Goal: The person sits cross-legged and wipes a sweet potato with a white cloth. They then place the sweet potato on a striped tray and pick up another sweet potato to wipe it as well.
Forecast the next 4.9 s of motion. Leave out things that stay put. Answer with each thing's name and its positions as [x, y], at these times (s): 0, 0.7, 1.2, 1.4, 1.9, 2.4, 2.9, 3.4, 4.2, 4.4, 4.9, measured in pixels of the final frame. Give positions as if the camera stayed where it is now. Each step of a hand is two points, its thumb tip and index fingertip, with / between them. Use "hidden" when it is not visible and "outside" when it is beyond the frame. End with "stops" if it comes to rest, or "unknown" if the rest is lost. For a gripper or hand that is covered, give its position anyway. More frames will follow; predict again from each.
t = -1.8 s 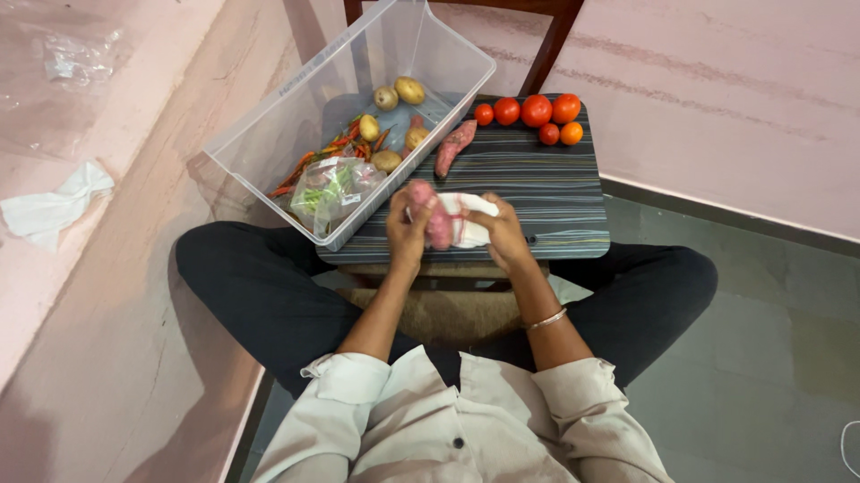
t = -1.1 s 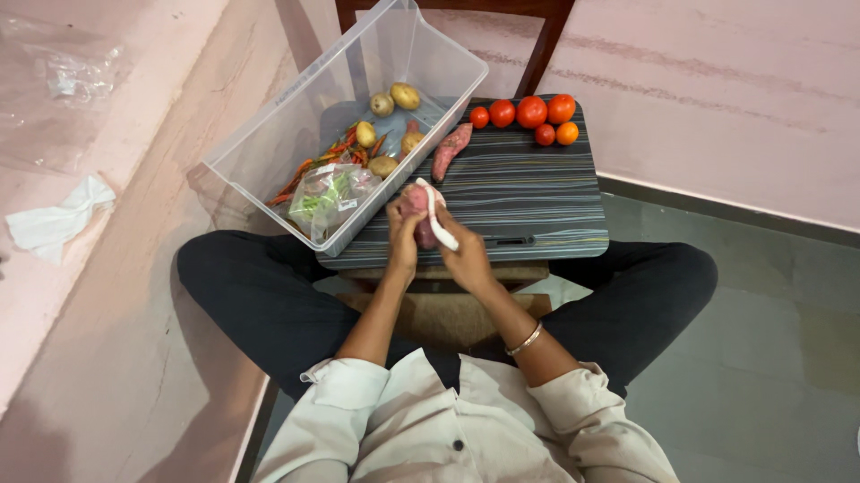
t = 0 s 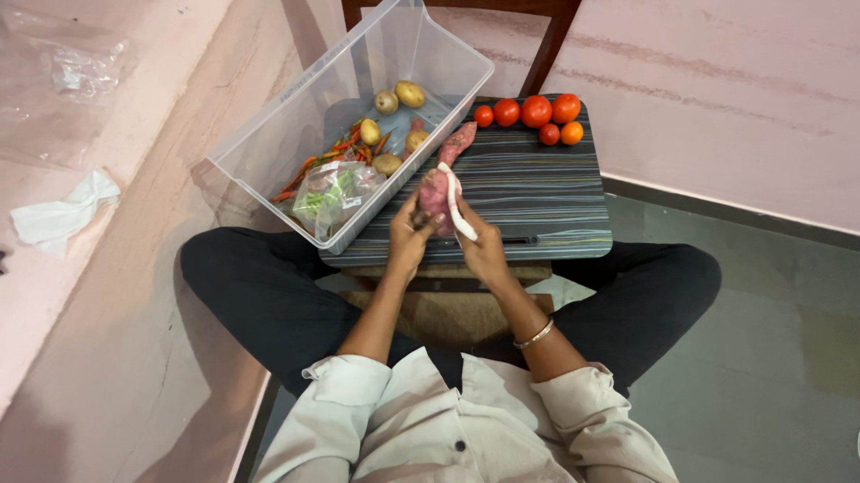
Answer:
white cloth with red stripes: [454, 204] [466, 213] [461, 217] [464, 218] [466, 215] [467, 218] [457, 213] [467, 218] [463, 208] [462, 208] [456, 209]
left hand: [445, 218]/[427, 184] [453, 228]/[436, 190] [450, 226]/[431, 187] [454, 227]/[435, 190] [455, 225]/[436, 191] [457, 227]/[443, 191] [448, 217]/[428, 191] [456, 224]/[437, 195] [440, 211]/[427, 188] stops

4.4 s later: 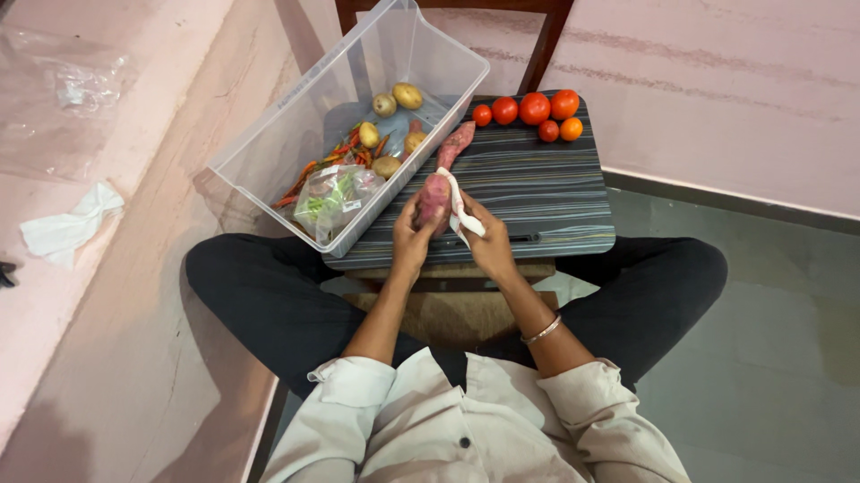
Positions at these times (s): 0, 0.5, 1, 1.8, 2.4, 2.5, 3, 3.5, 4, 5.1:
left hand: [440, 210]/[428, 189] [439, 211]/[423, 189] [437, 212]/[419, 190] [453, 228]/[433, 196] [451, 223]/[435, 196] [449, 222]/[432, 196] [452, 224]/[437, 196] [450, 218]/[426, 189] [449, 217]/[433, 194] [444, 212]/[423, 187]

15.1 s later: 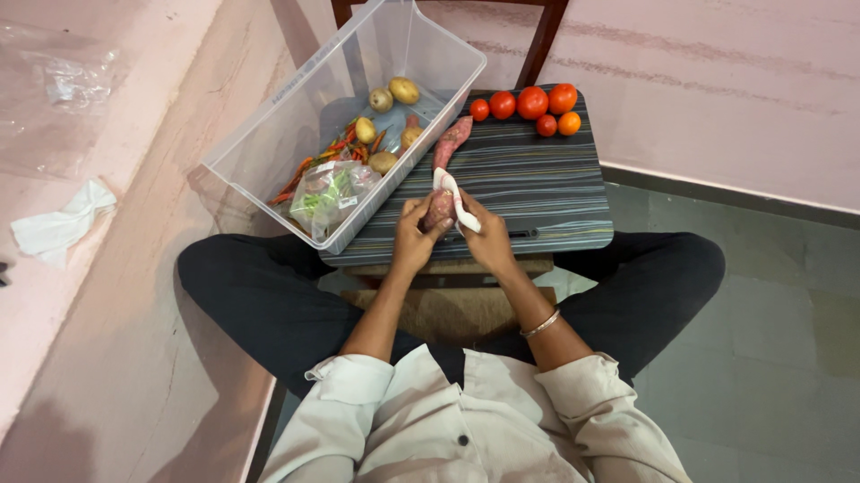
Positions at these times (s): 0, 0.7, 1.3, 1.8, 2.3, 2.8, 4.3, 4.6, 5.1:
left hand: [451, 223]/[437, 193] [448, 222]/[437, 193] [452, 225]/[441, 195] [450, 222]/[437, 194] [448, 223]/[437, 194] [441, 216]/[426, 191] [437, 204]/[421, 184] [441, 210]/[434, 187] [436, 209]/[431, 188]
right hand: [460, 221]/[457, 188] [458, 225]/[455, 188] [460, 220]/[458, 187] [460, 222]/[456, 187] [460, 224]/[455, 191] [458, 223]/[453, 191] [451, 229]/[448, 203] [452, 226]/[451, 198] [452, 224]/[451, 195]

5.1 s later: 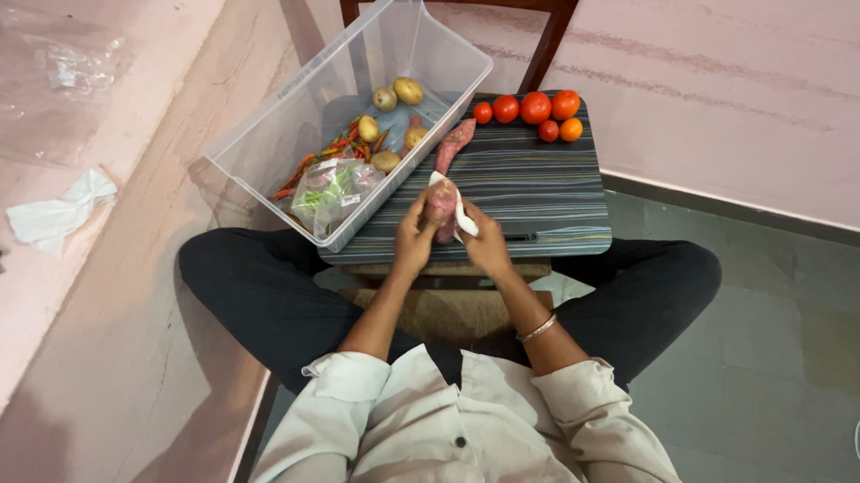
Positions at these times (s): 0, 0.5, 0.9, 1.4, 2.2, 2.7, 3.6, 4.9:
left hand: [440, 210]/[435, 188] [448, 209]/[429, 184] [461, 227]/[442, 193] [448, 216]/[431, 190] [448, 217]/[434, 190] [452, 220]/[440, 192] [450, 222]/[439, 192] [460, 233]/[444, 199]

